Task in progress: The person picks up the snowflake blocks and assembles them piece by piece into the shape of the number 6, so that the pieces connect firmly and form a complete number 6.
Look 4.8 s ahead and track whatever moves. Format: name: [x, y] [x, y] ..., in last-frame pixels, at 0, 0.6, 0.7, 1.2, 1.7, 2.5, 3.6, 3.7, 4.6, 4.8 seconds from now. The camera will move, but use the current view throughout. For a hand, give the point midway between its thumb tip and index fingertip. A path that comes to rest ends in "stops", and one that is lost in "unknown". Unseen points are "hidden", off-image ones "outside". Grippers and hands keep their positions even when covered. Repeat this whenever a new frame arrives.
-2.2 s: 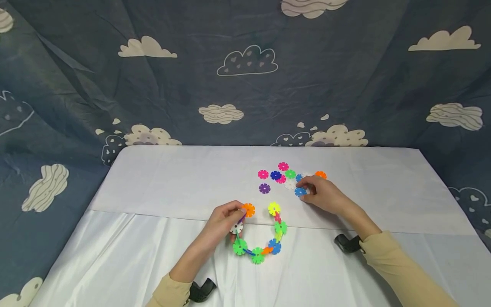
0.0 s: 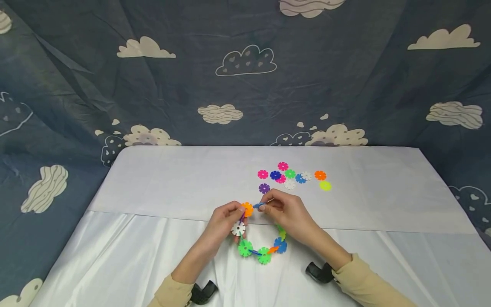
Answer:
purple snowflake block: [264, 188] [264, 188] [264, 188] [264, 188] [264, 188] [264, 188] [266, 191] [265, 193] [261, 207] [260, 209]
right hand: [267, 209] [264, 211] [264, 212] [263, 212] [266, 209] [274, 185] [273, 189] [273, 191] [268, 207] [266, 209]

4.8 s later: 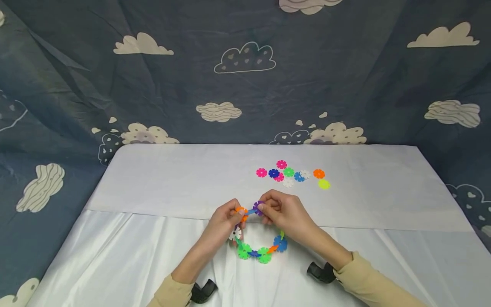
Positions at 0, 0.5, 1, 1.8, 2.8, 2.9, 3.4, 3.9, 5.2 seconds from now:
light blue snowflake block: [251, 211] [255, 217] [249, 220] [245, 221] stops
purple snowflake block: [259, 208] [260, 208] [253, 211] [249, 212] stops
white snowflake block: [288, 182] [288, 182] [288, 182] [288, 182] [289, 184] [290, 183] [291, 189] [285, 195] [257, 208]
right hand: [265, 208] [265, 206] [262, 206] [291, 182] [293, 183] [294, 184] [295, 189] [291, 193] [266, 212]

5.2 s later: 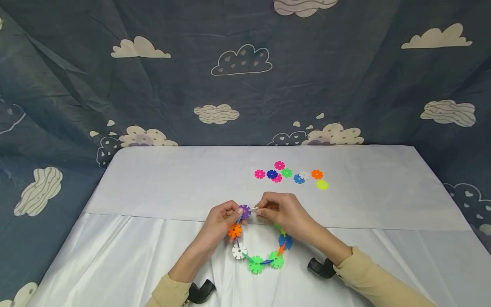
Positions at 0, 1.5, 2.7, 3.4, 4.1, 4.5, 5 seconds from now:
purple snowflake block: [245, 211] [241, 212] [246, 214] [248, 217] [252, 216] [253, 216] [255, 219]
white snowflake block: [255, 209] [250, 210] [256, 215] [257, 220] [262, 218] [263, 218] [266, 221]
left hand: [251, 212] [249, 214] [255, 216] [256, 220] [263, 218] [263, 218] [266, 222]
right hand: [264, 213] [268, 205] [274, 213] [275, 219] [278, 213] [278, 215] [281, 219]

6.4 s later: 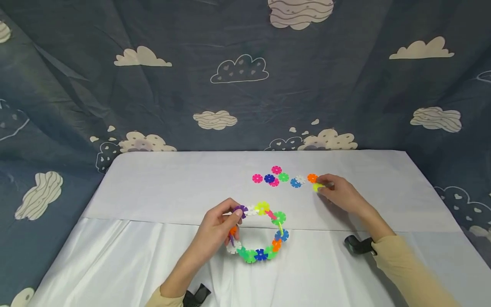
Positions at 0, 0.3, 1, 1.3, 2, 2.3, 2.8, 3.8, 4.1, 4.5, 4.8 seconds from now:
multicolored snowflake block assembly: [259, 234] [258, 233] [257, 237] [257, 237] [259, 239] [259, 240] [260, 242] stops
purple snowflake block: [242, 211] [242, 212] [245, 213] [245, 214] [247, 216] stops
white snowflake block: [252, 211] [253, 211] [254, 212] [254, 213] [257, 215] stops
yellow snowflake block: [318, 187] [319, 188] [314, 192] [300, 189] [260, 201] [255, 204] [254, 208] stops
right hand: [324, 185] [323, 186] [319, 190] [307, 189] [267, 200] [263, 204] [262, 206] [262, 206] [262, 209] [260, 210] [270, 198]

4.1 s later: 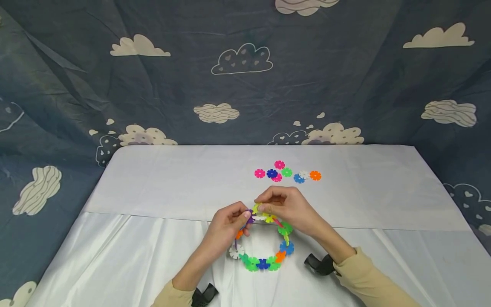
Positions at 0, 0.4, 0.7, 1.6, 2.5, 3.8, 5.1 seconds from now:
orange snowflake block: [315, 176] [315, 176] [315, 176] [315, 175] [314, 179] [268, 199] [260, 202]
right hand: [264, 207] [262, 207] [273, 196] [322, 172] [318, 176] [274, 197] [266, 200]

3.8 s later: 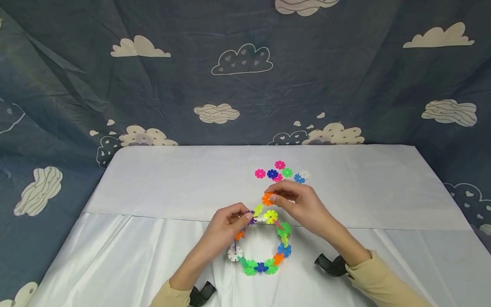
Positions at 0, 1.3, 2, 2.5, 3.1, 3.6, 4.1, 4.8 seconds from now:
purple snowflake block: [252, 218] [250, 219] [250, 225] [247, 233] stops
white snowflake block: [261, 218] [260, 219] [259, 221] [256, 227] stops
yellow snowflake block: [259, 210] [257, 212] [255, 213] [253, 221] [251, 219] stops
orange snowflake block: [269, 199] [260, 202] [259, 204] [256, 211] stops
white snowflake block: [305, 175] [305, 175] [305, 175] [305, 175] [305, 175] [305, 175] [306, 178] [287, 188]
right hand: [274, 197] [266, 200] [266, 203] [267, 203] [305, 176] [311, 172] [311, 177] [293, 187]

